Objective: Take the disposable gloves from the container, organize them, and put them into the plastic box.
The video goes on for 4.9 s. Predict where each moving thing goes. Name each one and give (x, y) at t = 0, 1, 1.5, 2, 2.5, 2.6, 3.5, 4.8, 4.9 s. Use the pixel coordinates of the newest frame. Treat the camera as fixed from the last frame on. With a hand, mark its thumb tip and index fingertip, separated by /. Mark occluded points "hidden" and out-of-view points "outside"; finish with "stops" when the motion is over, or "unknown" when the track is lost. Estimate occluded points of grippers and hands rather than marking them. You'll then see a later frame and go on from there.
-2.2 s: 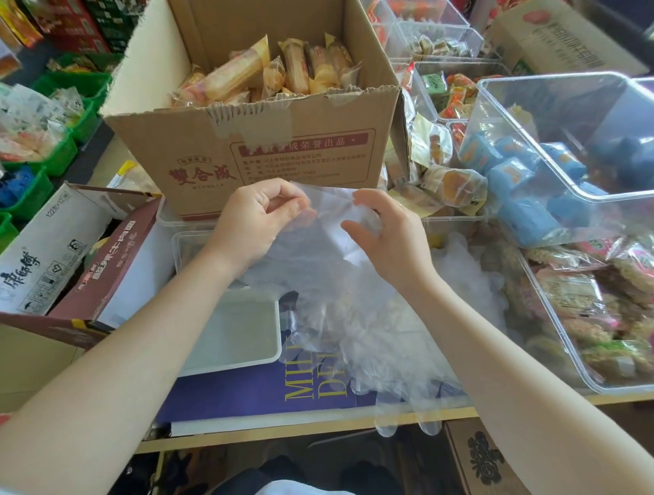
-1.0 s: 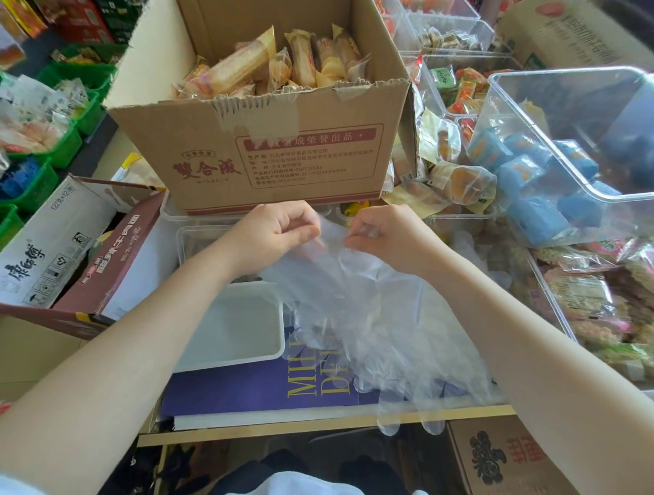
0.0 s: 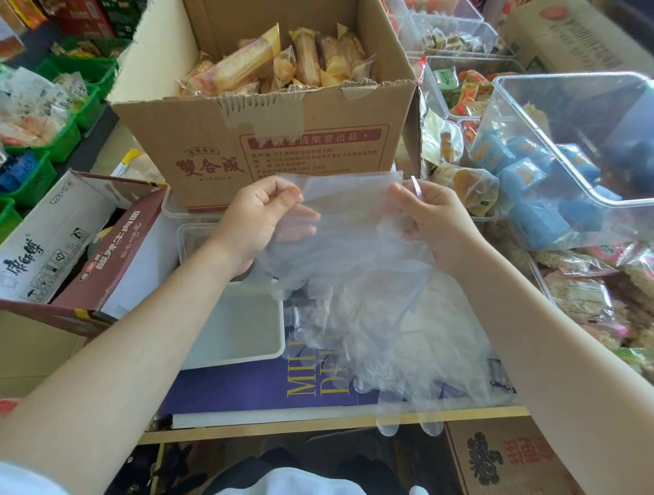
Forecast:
clear disposable gloves bunch: (332, 250) (314, 234) (304, 228) (294, 227) (304, 234) (314, 243) (339, 269) (339, 268) (350, 265)
clear disposable glove: hidden (381, 255) (415, 241) (390, 255) (408, 217) (407, 232) (388, 303) hidden hidden
left hand: (297, 191)/(301, 203) (316, 181)/(323, 192) (270, 193)/(269, 202) (274, 183)/(277, 190) (306, 182)/(303, 197) (323, 193)/(320, 207) (318, 206)/(331, 205) (320, 214)/(350, 235) (325, 211)/(350, 236)
right hand: (390, 188)/(388, 201) (398, 195)/(391, 210) (467, 198)/(465, 216) (423, 206)/(428, 222) (462, 200)/(463, 216) (429, 210)/(429, 224) (392, 247)/(395, 243) (389, 215)/(396, 228) (400, 215)/(407, 228)

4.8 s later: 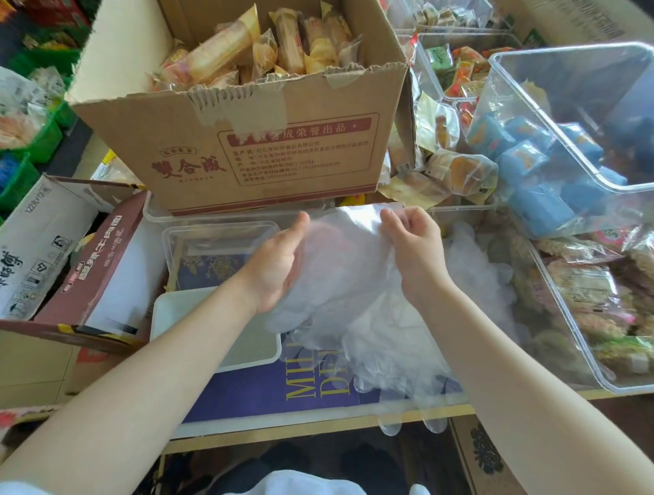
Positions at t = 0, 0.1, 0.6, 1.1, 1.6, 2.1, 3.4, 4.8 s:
clear disposable gloves bunch: (332, 270) (344, 267) (337, 280) (349, 287) (344, 349) (346, 330) (349, 330) (316, 310)
left hand: (310, 214)/(342, 235) (314, 213)/(342, 236) (346, 248)/(357, 248) (348, 264)/(337, 268) (320, 311)/(317, 316) (332, 297)/(322, 307) (336, 272)/(328, 271) (295, 254)/(296, 262)
right hand: (383, 211)/(391, 226) (395, 210)/(403, 224) (358, 233)/(352, 216) (366, 241)/(367, 248) (376, 267)/(377, 274) (356, 275)/(362, 282) (422, 302)/(423, 289) (377, 328)/(377, 314)

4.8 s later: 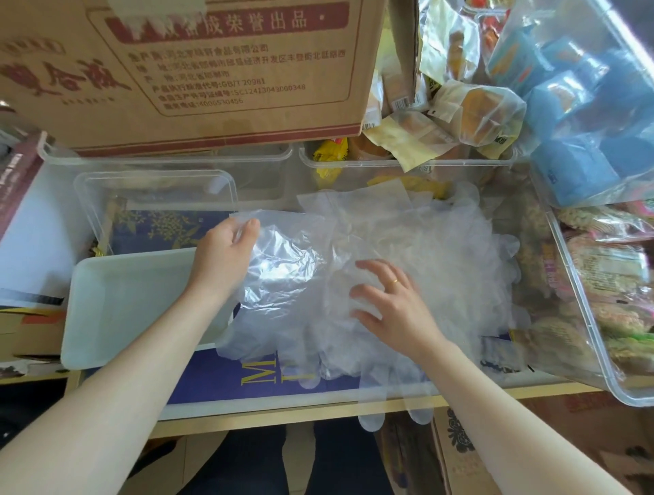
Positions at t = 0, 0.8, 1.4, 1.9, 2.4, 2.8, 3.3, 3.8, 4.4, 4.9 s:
clear disposable gloves bunch: (278, 286) (233, 269) (260, 287) (252, 325) (274, 307) (262, 305) (264, 311) (296, 306) (359, 278) (345, 267)
clear disposable glove: (368, 286) (398, 259) (328, 309) (303, 300) hidden hidden hidden hidden hidden hidden
left hand: (250, 217)/(254, 225) (223, 187)/(233, 210) (275, 209)/(301, 213) (261, 233)/(287, 287) (246, 243)/(269, 261) (241, 235)/(266, 243) (257, 260)/(283, 261) (267, 245)/(281, 238) (310, 273)/(278, 269) (297, 313)/(300, 300)
right hand: (351, 309)/(353, 292) (470, 228)/(436, 234) (345, 240)/(335, 290) (229, 268)/(273, 298) (350, 259)/(373, 255) (369, 248)/(346, 316) (356, 278)/(354, 277) (337, 284)/(350, 264) (424, 198)/(411, 235) (398, 237)/(396, 246)

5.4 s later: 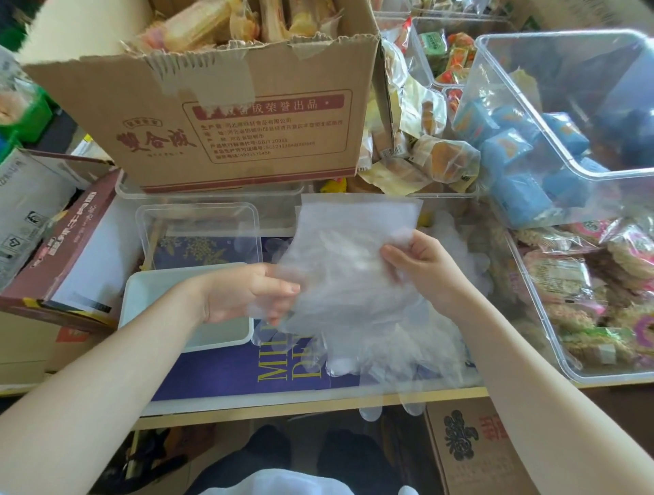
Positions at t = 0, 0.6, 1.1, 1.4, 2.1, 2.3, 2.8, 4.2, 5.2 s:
clear disposable gloves bunch: (342, 270) (326, 307) (312, 310) (321, 305) (317, 306) (312, 304) (287, 270) (311, 289) (334, 305)
clear disposable glove: hidden hidden (371, 275) (370, 275) (373, 264) (380, 267) (392, 275) (335, 293) hidden
left hand: (312, 294)/(313, 298) (291, 242)/(291, 251) (285, 254)/(283, 267) (288, 256)/(282, 272) (284, 253)/(280, 267) (281, 252)/(286, 258) (269, 218)/(277, 231) (304, 258)/(318, 259) (307, 293)/(303, 288)
right hand: (382, 245)/(386, 257) (362, 272)/(363, 282) (396, 245)/(399, 235) (381, 237)/(392, 230) (397, 211)/(395, 212) (412, 213)/(413, 218) (446, 221)/(446, 233) (348, 270)/(395, 221) (361, 279)/(365, 284)

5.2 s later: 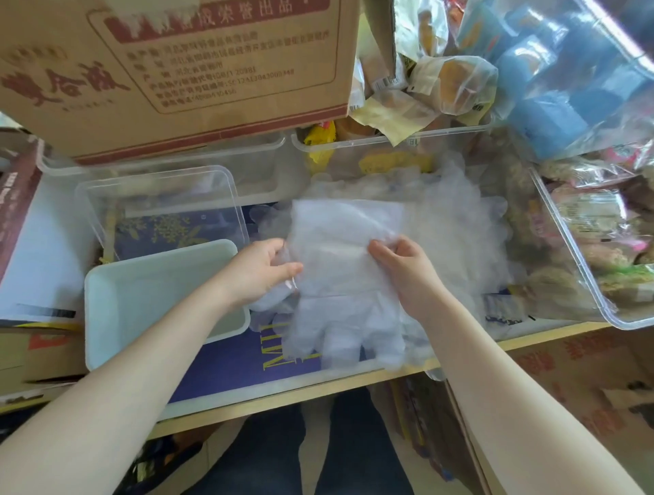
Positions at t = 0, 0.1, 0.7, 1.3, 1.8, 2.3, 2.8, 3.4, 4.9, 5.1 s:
clear disposable gloves bunch: (339, 278) (338, 273) (336, 254) (335, 251) (336, 271) (336, 263) (330, 253) (301, 263) (254, 291) (221, 286)
left hand: (307, 267)/(300, 262) (297, 264)/(299, 259) (296, 246)/(299, 232) (255, 205)/(289, 203) (288, 244)/(293, 238) (280, 217)/(291, 217) (274, 235)/(297, 206) (290, 222)/(294, 223) (254, 243)/(251, 246) (188, 243)/(186, 260)
right hand: (367, 243)/(374, 249) (368, 239)/(371, 243) (372, 256)/(378, 256) (384, 236)/(373, 225) (375, 247)/(367, 242) (408, 235)/(385, 251) (385, 215)/(381, 240) (321, 248)/(328, 220) (250, 259)/(248, 221) (214, 255)/(239, 257)

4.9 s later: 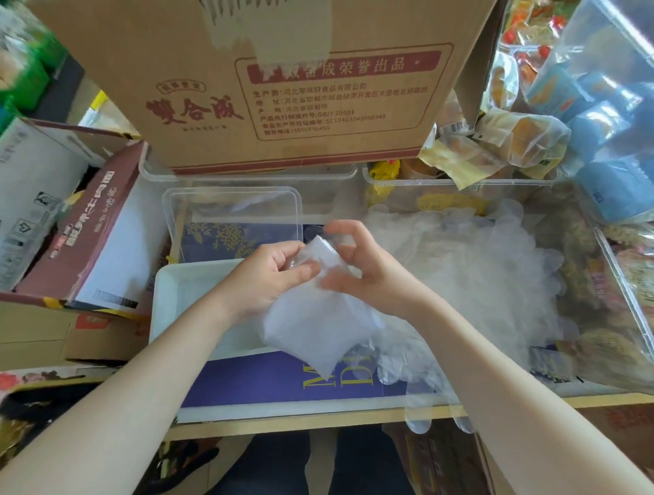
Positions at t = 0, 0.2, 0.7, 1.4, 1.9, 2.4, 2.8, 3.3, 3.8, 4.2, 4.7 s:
clear disposable gloves bunch: (317, 311) (282, 301) (229, 325) (241, 323) (246, 313) (221, 314) stops
clear disposable glove: hidden hidden hidden hidden hidden (395, 312) (432, 324) (462, 324) (449, 277) (420, 279) (401, 313)
left hand: (329, 267)/(323, 269) (267, 258)/(257, 273) (187, 308)/(177, 293) (203, 326)/(221, 280) (209, 318)/(223, 307) (351, 327)/(365, 325) (427, 349)/(423, 279) (407, 274)/(415, 294) (446, 279)/(415, 276) (466, 311)/(425, 284) (401, 288)/(383, 298)
right hand: (318, 281)/(322, 245) (282, 272)/(303, 276) (236, 283)/(237, 282) (278, 364)/(254, 314) (280, 313)/(291, 305) (425, 325)/(424, 305) (452, 286)/(451, 292) (483, 287)/(460, 301) (466, 276)/(440, 280) (422, 298)/(417, 304) (489, 261)/(485, 242)

